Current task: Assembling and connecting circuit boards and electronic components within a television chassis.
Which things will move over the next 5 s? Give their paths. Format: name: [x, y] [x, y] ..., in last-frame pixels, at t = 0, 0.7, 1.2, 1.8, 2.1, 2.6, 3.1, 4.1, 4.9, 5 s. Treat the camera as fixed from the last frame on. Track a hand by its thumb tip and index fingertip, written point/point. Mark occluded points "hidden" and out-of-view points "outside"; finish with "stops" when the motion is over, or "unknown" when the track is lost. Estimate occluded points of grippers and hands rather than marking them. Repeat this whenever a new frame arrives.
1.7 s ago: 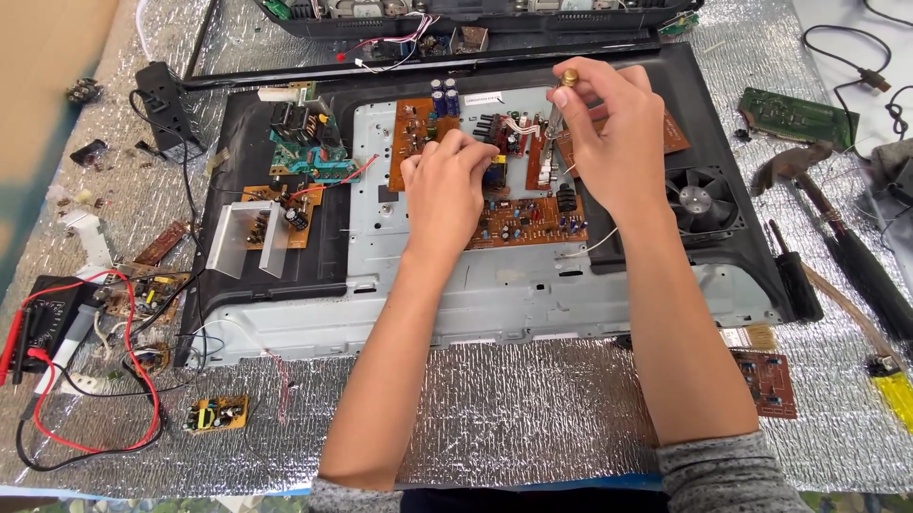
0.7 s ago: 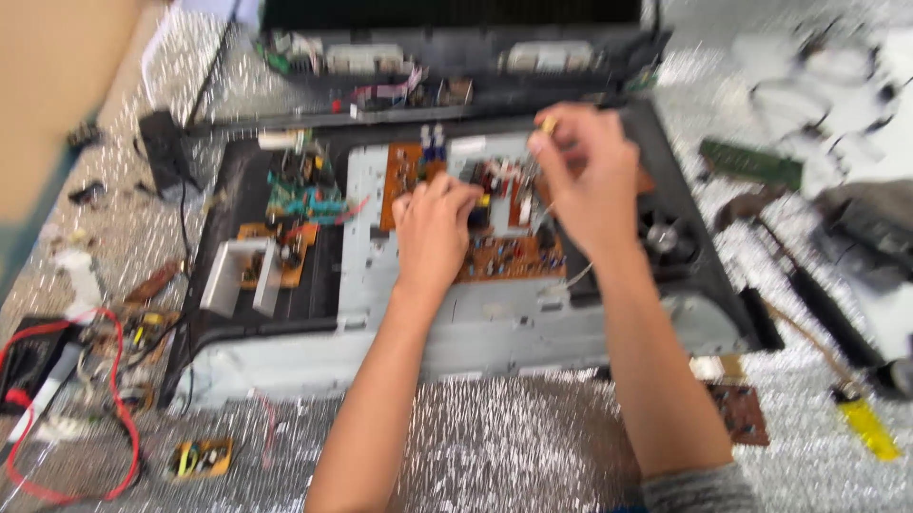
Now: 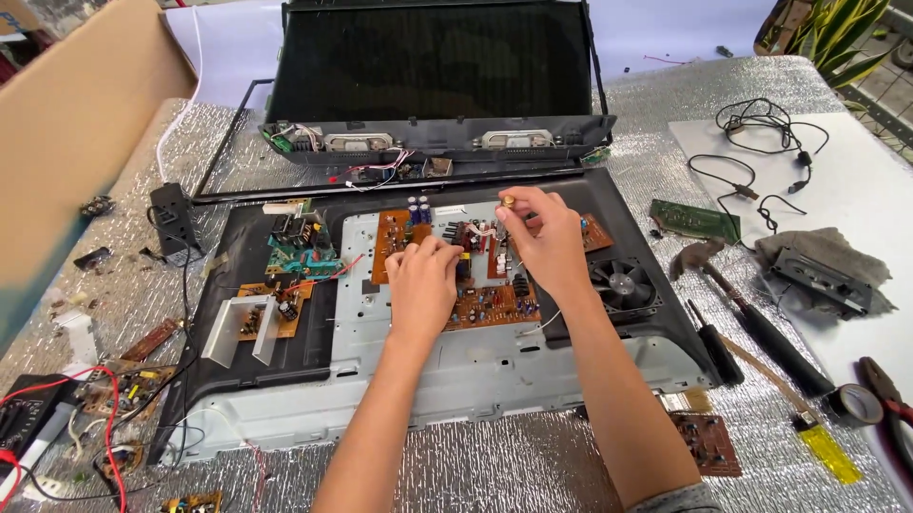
clear tester screwdriver with brass cap: [502, 225] [495, 231] stops
right hand: [500, 213]/[501, 198] [496, 217]/[488, 198] [495, 214]/[485, 200] [482, 223]/[490, 213] [489, 215]/[483, 202] [484, 222]/[489, 214] [487, 218]/[489, 211] stops

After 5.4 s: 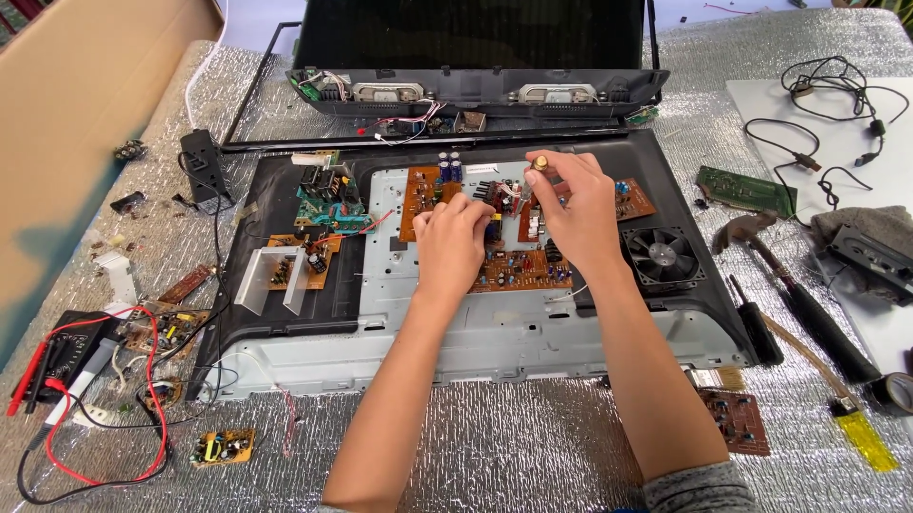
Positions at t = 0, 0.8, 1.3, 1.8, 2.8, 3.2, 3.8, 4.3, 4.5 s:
clear tester screwdriver with brass cap: [532, 188] [513, 202] [508, 204] [513, 206] [508, 206] [512, 204] [501, 213] [511, 210] [511, 208]
right hand: [529, 173]/[527, 156] [516, 181]/[512, 164] [509, 189]/[509, 176] [498, 200]/[518, 192] [498, 198]/[508, 186] [501, 197]/[515, 190] [498, 204]/[497, 193] [504, 200]/[517, 198] [503, 200]/[516, 197]

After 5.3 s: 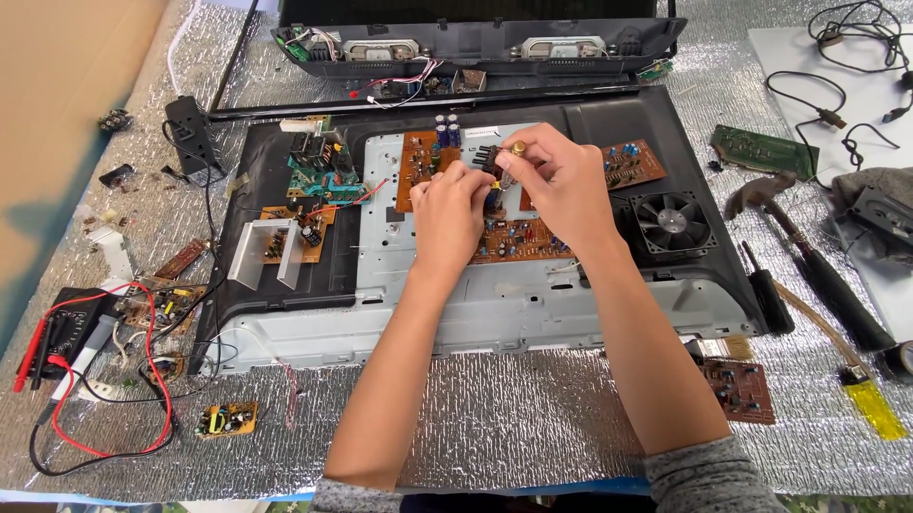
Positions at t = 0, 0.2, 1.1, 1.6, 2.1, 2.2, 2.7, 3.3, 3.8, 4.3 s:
clear tester screwdriver with brass cap: [509, 171] [506, 175] [499, 182] [510, 174] [513, 175] [502, 180] [503, 178] [540, 147] [539, 148] [530, 152]
right hand: [504, 157]/[503, 152] [501, 162]/[499, 153] [496, 181]/[486, 174] [508, 163]/[512, 139] [508, 165]/[520, 152] [498, 173]/[503, 159] [502, 172]/[496, 156] [544, 125]/[557, 108] [544, 132]/[553, 114] [532, 139]/[539, 119]

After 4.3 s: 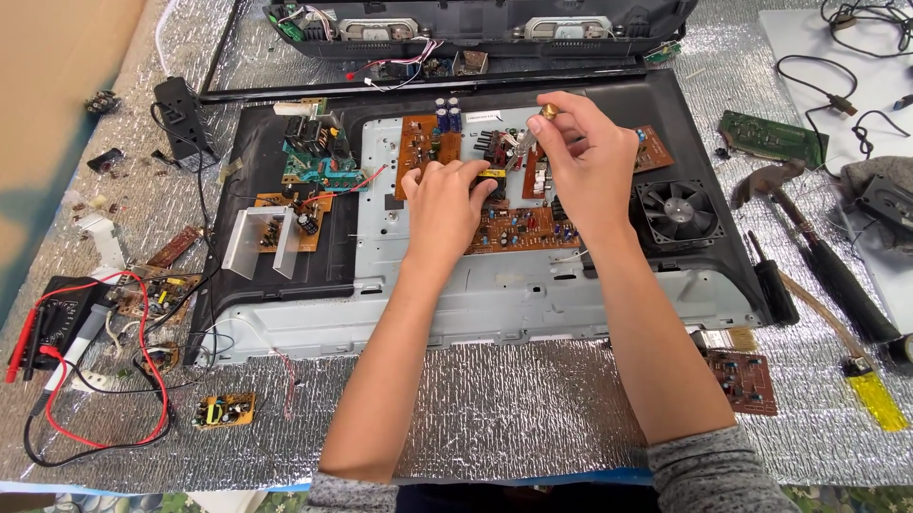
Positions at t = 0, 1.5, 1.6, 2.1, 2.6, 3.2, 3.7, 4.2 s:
clear tester screwdriver with brass cap: [532, 137] [534, 134] [537, 133] [540, 131] [542, 128] [550, 124] stops
right hand: [534, 124]/[541, 102] [538, 116]/[548, 110] [541, 115]/[551, 109] [540, 115]/[553, 109] [542, 113]/[554, 105] [549, 109]/[560, 101] [554, 107]/[565, 98] [559, 108]/[568, 99]

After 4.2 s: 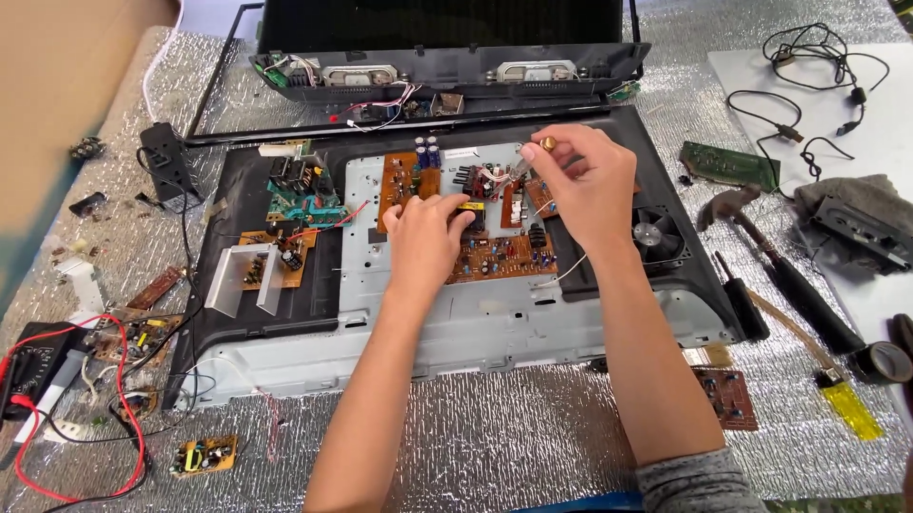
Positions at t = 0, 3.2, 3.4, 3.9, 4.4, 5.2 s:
clear tester screwdriver with brass cap: [525, 164] [548, 156] [548, 159] [552, 163] [522, 167] [517, 166]
left hand: [468, 216]/[466, 203] [338, 429]/[350, 403] [337, 445]/[358, 427] [437, 444]/outside [398, 393]/[413, 376] [445, 172]/[453, 157]
right hand: [527, 147]/[534, 140] [546, 140]/[554, 127] [546, 138]/[554, 127] [549, 133]/[555, 128] [511, 160]/[523, 145] [511, 149]/[519, 139]

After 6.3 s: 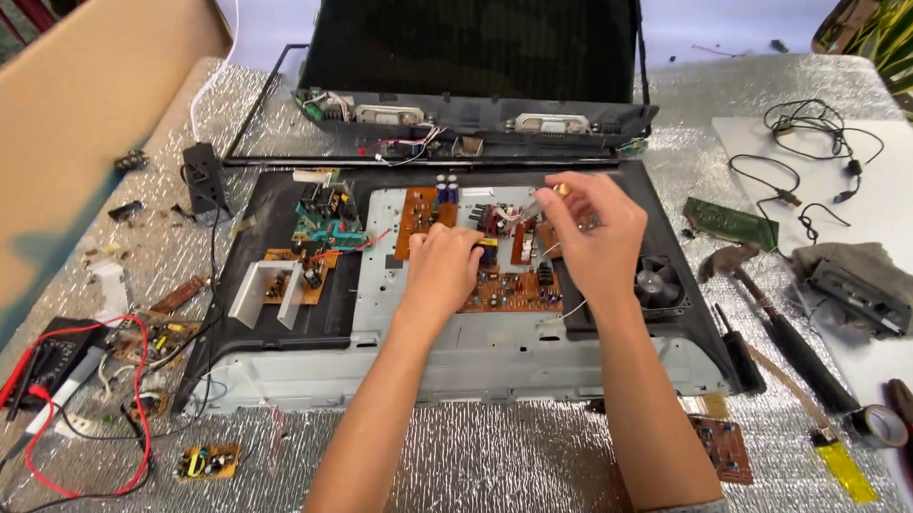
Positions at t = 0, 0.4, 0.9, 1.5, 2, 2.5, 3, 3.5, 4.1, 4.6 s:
clear tester screwdriver with brass cap: [538, 207] [531, 215] [527, 214] [521, 219] [501, 252] [494, 268] [488, 257] [504, 239] stops
right hand: [539, 191]/[546, 180] [533, 196]/[540, 190] [529, 198]/[537, 191] [523, 202]/[532, 195] [491, 250]/[503, 238] [486, 275]/[496, 260] [480, 269]/[484, 252] [495, 233]/[490, 243] [497, 242]/[497, 238] [493, 244]/[490, 239]

